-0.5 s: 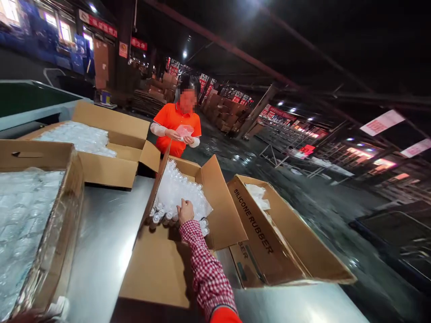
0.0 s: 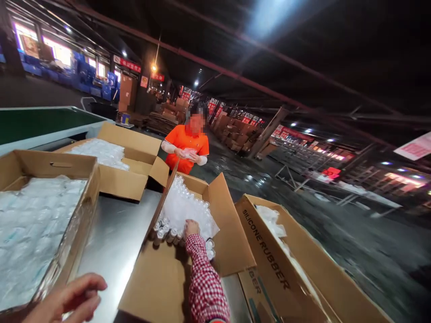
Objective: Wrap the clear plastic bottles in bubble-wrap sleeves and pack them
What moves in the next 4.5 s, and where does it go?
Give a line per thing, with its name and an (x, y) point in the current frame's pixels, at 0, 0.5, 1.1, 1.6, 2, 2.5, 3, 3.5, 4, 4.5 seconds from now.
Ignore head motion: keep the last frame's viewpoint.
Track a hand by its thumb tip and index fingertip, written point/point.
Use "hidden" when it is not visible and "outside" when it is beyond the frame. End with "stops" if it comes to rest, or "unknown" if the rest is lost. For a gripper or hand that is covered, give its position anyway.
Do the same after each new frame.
bubble-wrap sleeve: (192, 215) (201, 222) (175, 287) outside outside outside outside (152, 309) (109, 280) (40, 292)
clear plastic bottle: hidden hidden hidden hidden (208, 259) (199, 275) (174, 303) outside (100, 309) (30, 314)
right hand: (189, 222)/(188, 221) (221, 207)/(217, 205) (202, 247)/(198, 245) (168, 291)/(166, 292) (204, 256)/(204, 254) (217, 282)/(215, 261) outside/(152, 299) outside/(159, 292) (141, 262)/(136, 253) (73, 297)/(81, 267)

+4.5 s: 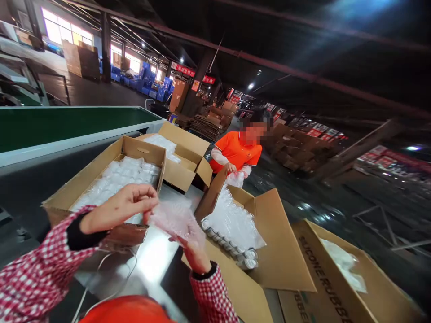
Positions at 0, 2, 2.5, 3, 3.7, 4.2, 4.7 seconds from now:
bubble-wrap sleeve: hidden (244, 228) (258, 291) (227, 286) (222, 292) (209, 279) (216, 297)
clear plastic bottle: hidden hidden hidden hidden hidden (257, 260) (220, 285)
right hand: (179, 234)/(178, 220) (256, 232)/(252, 233) (271, 254)/(264, 266) (249, 278)/(243, 268) (245, 253)/(245, 256) (250, 254)/(253, 251) (225, 288)/(222, 273)

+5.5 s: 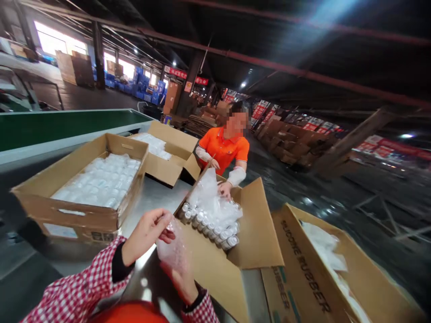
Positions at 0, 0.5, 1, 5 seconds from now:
bubble-wrap sleeve: (172, 247) (125, 190) (119, 183) hidden
clear plastic bottle: (174, 258) (132, 206) (118, 189) hidden
left hand: (176, 215)/(172, 222) (100, 158)/(108, 165) (125, 184)/(123, 186) unknown
right hand: (164, 270)/(168, 236) (149, 180)/(145, 186) unknown

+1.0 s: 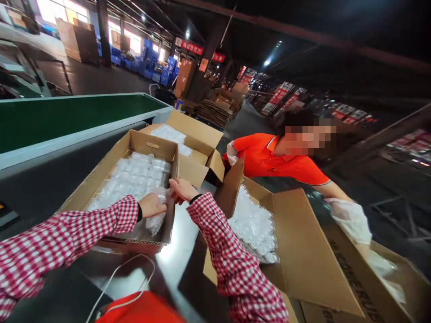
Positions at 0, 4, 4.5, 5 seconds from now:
bubble-wrap sleeve: hidden hidden (257, 311) (236, 287)

